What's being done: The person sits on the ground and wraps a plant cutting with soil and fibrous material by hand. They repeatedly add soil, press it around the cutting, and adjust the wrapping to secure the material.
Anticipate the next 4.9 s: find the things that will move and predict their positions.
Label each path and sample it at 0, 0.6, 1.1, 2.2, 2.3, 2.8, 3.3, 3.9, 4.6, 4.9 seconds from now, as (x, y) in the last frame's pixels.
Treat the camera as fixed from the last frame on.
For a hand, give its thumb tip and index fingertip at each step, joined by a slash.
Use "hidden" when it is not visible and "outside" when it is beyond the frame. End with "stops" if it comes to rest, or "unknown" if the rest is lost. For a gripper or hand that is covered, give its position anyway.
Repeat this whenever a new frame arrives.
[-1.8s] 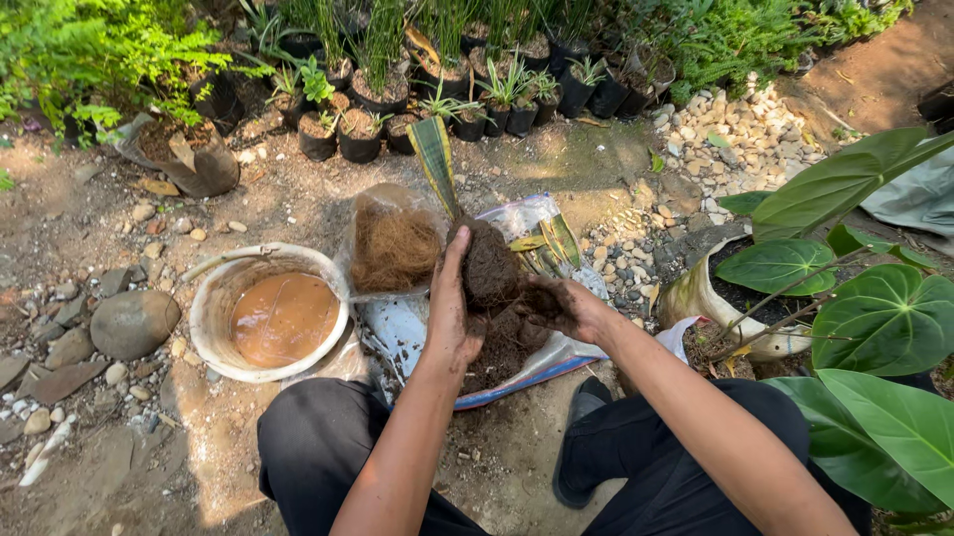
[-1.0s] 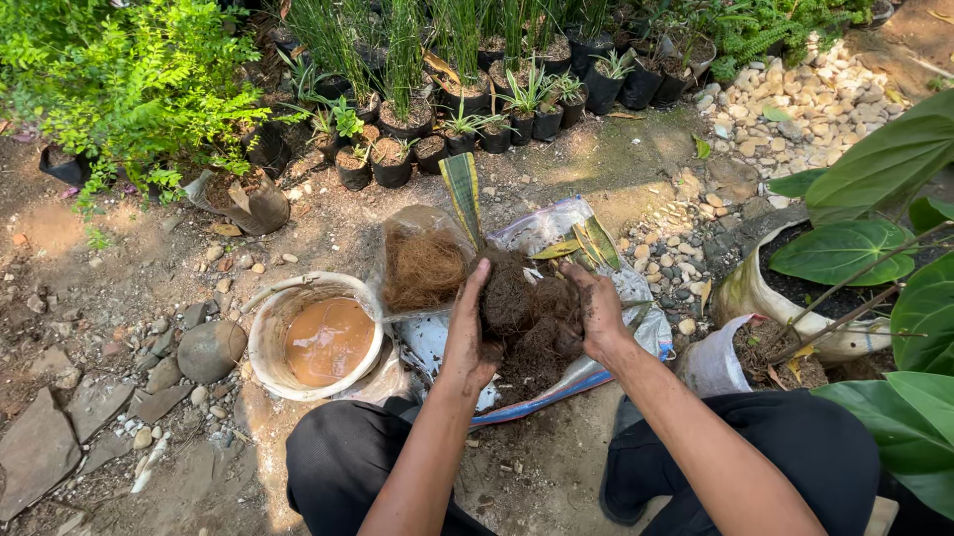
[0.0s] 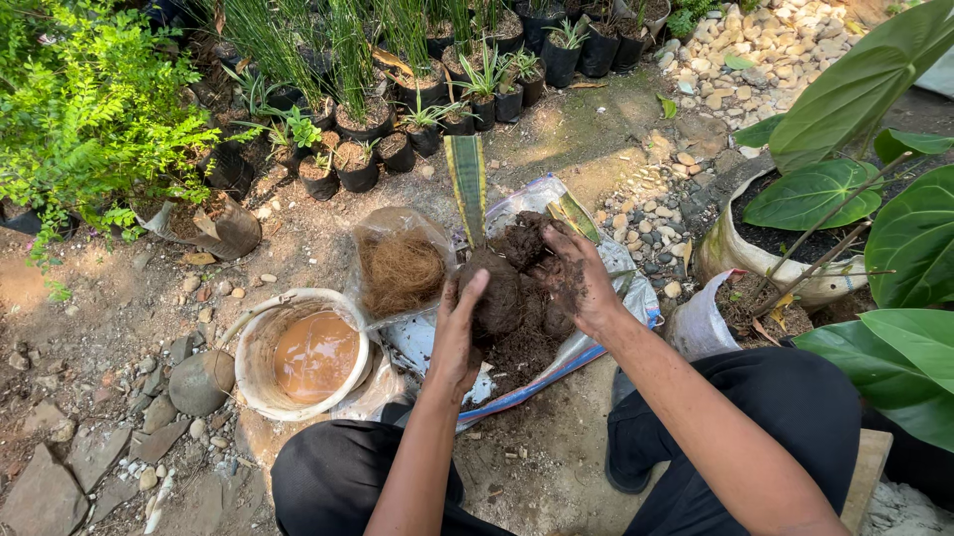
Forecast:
clump of dark wet soil: (526, 240) (534, 234) (538, 234) (522, 258) (523, 260) hidden hidden hidden hidden hidden
left hand: (484, 280)/(450, 278) (491, 279)/(463, 277) (512, 291)/(480, 271) (522, 298)/(485, 272) (522, 297)/(488, 269) (493, 291)/(455, 277) (478, 283)/(448, 278) (488, 292)/(452, 279) (494, 284)/(469, 270) (497, 290)/(453, 277)
right hand: (552, 234)/(542, 227) (560, 235)/(551, 229) (562, 229)/(555, 219) (512, 277)/(511, 238) (514, 273)/(510, 238) (510, 279)/(499, 264) (514, 286)/(505, 254) (517, 292)/(507, 274) (548, 294)/(512, 252) (519, 285)/(510, 259)

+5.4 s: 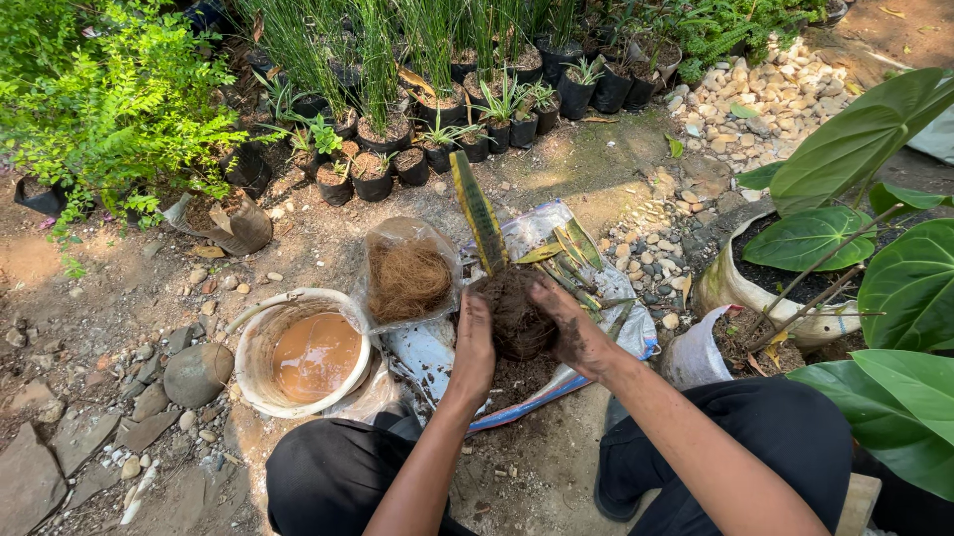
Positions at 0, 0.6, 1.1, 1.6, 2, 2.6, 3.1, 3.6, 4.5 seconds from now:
snake plant cutting with soil ball: (511, 302) (507, 307) (505, 318) (500, 332) (500, 329) (502, 332) (510, 338) (512, 343) (514, 333)
left hand: (478, 303)/(461, 288) (467, 292)/(463, 290) (488, 297)/(475, 279) (504, 301)/(505, 300) (488, 299)/(491, 298) (499, 319)/(457, 302) (505, 313)/(494, 297) (505, 304)/(511, 305) (505, 298)/(506, 296)
right hand: (543, 291)/(542, 276) (509, 323)/(516, 283) (544, 304)/(529, 283) (509, 322)/(519, 297) (495, 343)/(503, 291) (522, 318)/(533, 292) (531, 319)/(532, 294) (527, 316)/(511, 297) (516, 339)/(509, 297)

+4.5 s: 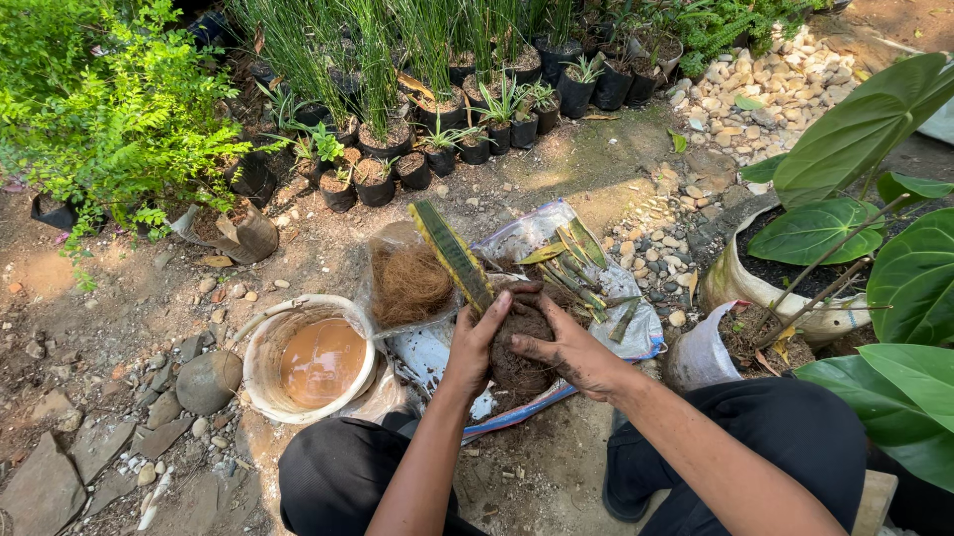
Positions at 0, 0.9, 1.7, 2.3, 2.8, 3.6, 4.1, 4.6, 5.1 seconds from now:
snake plant cutting with soil ball: (511, 332) (513, 337) (511, 332) (494, 306) (499, 298) (487, 305) (481, 315) (489, 308) (488, 308)
left hand: (502, 297)/(504, 295) (504, 303)/(493, 302) (498, 301)/(499, 303) (478, 274)/(485, 271) (482, 263)/(477, 266) (467, 274)/(473, 270) (461, 282)/(469, 278) (469, 277)/(477, 277) (469, 276)/(467, 281)
right hand: (512, 338)/(507, 296) (503, 358)/(508, 306) (497, 357)/(531, 300) (480, 336)/(482, 274) (483, 320)/(493, 268) (471, 330)/(475, 280) (461, 342)/(470, 294) (470, 333)/(475, 284) (472, 333)/(479, 287)

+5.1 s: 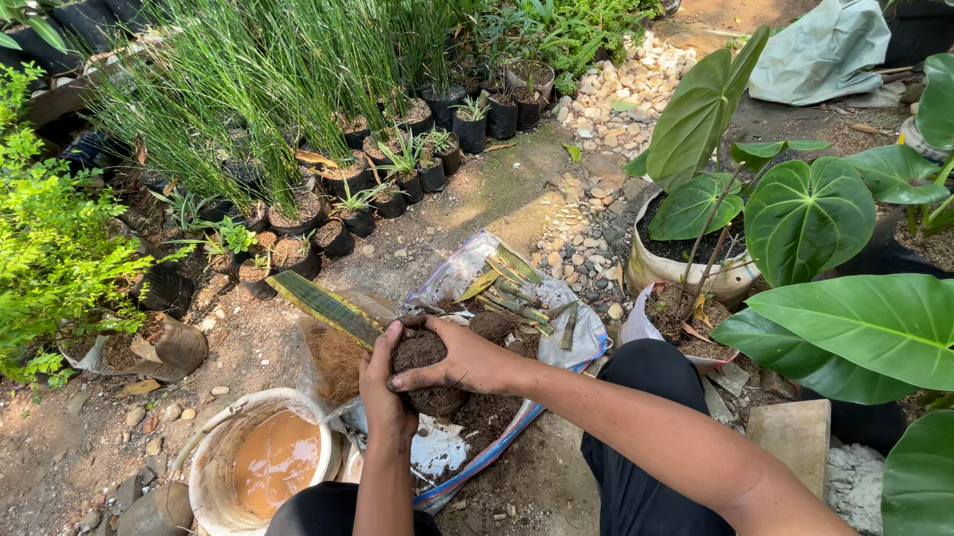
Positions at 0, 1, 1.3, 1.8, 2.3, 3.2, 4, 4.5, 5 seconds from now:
left hand: (389, 331)/(392, 335) (392, 334)/(394, 335) (392, 333)/(391, 336) (394, 331)/(395, 337) (395, 330)/(391, 338) (398, 330)/(395, 337) (396, 329)/(398, 333) (389, 329)/(399, 329) (363, 324)/(364, 328)
right hand: (399, 386)/(401, 338) (400, 385)/(405, 339) (400, 385)/(405, 341) (399, 385)/(405, 339) (401, 380)/(407, 341) (406, 381)/(407, 331) (403, 358)/(404, 329) (408, 349)/(415, 319) (435, 305)/(416, 330)

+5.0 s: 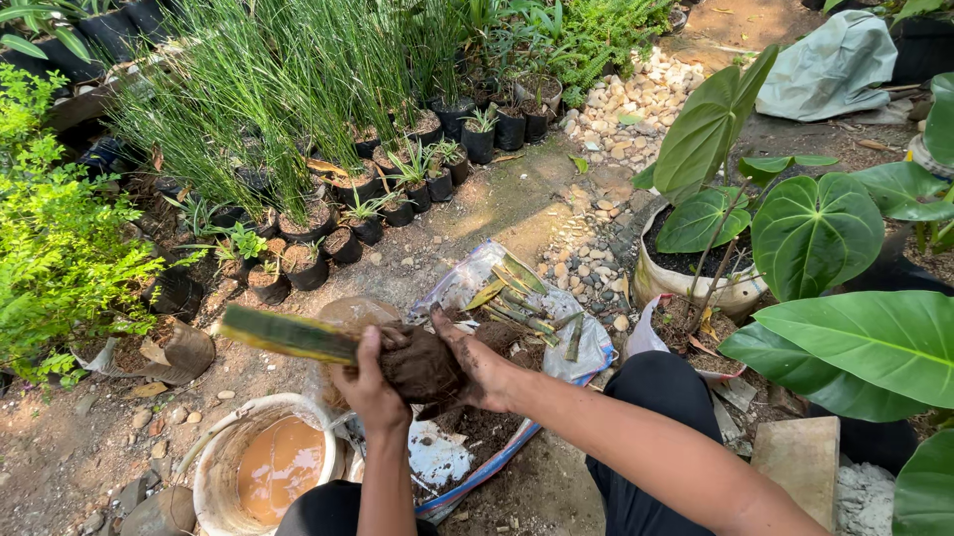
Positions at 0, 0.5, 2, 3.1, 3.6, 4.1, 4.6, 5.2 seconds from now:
snake plant cutting with soil ball: (408, 362) (422, 358) stops
left hand: (371, 330)/(372, 334) (407, 331)/(405, 335) (416, 337)/(419, 330) (437, 341)/(428, 332) (426, 342)/(420, 335) stops

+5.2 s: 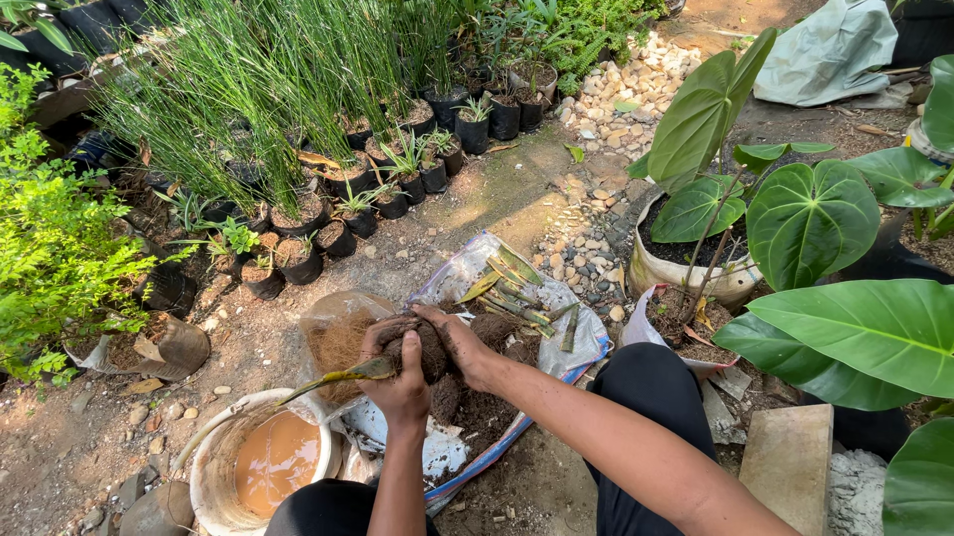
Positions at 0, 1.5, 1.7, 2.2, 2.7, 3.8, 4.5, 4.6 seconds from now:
snake plant cutting with soil ball: (411, 353) (427, 330) (425, 338) (424, 341) (422, 355) stops
left hand: (410, 335)/(407, 327) (437, 369)/(390, 315) (423, 377)/(403, 319) (435, 370)/(409, 315) (411, 335)/(418, 323) (416, 345)/(416, 339) (413, 339)/(403, 331) (416, 339)/(405, 334)
right hand: (423, 309)/(405, 318) (443, 289)/(417, 313) (434, 301)/(418, 313) (440, 300)/(411, 317) (437, 316)/(407, 330) (426, 304)/(405, 337) (441, 291)/(410, 324) (442, 291)/(420, 309)

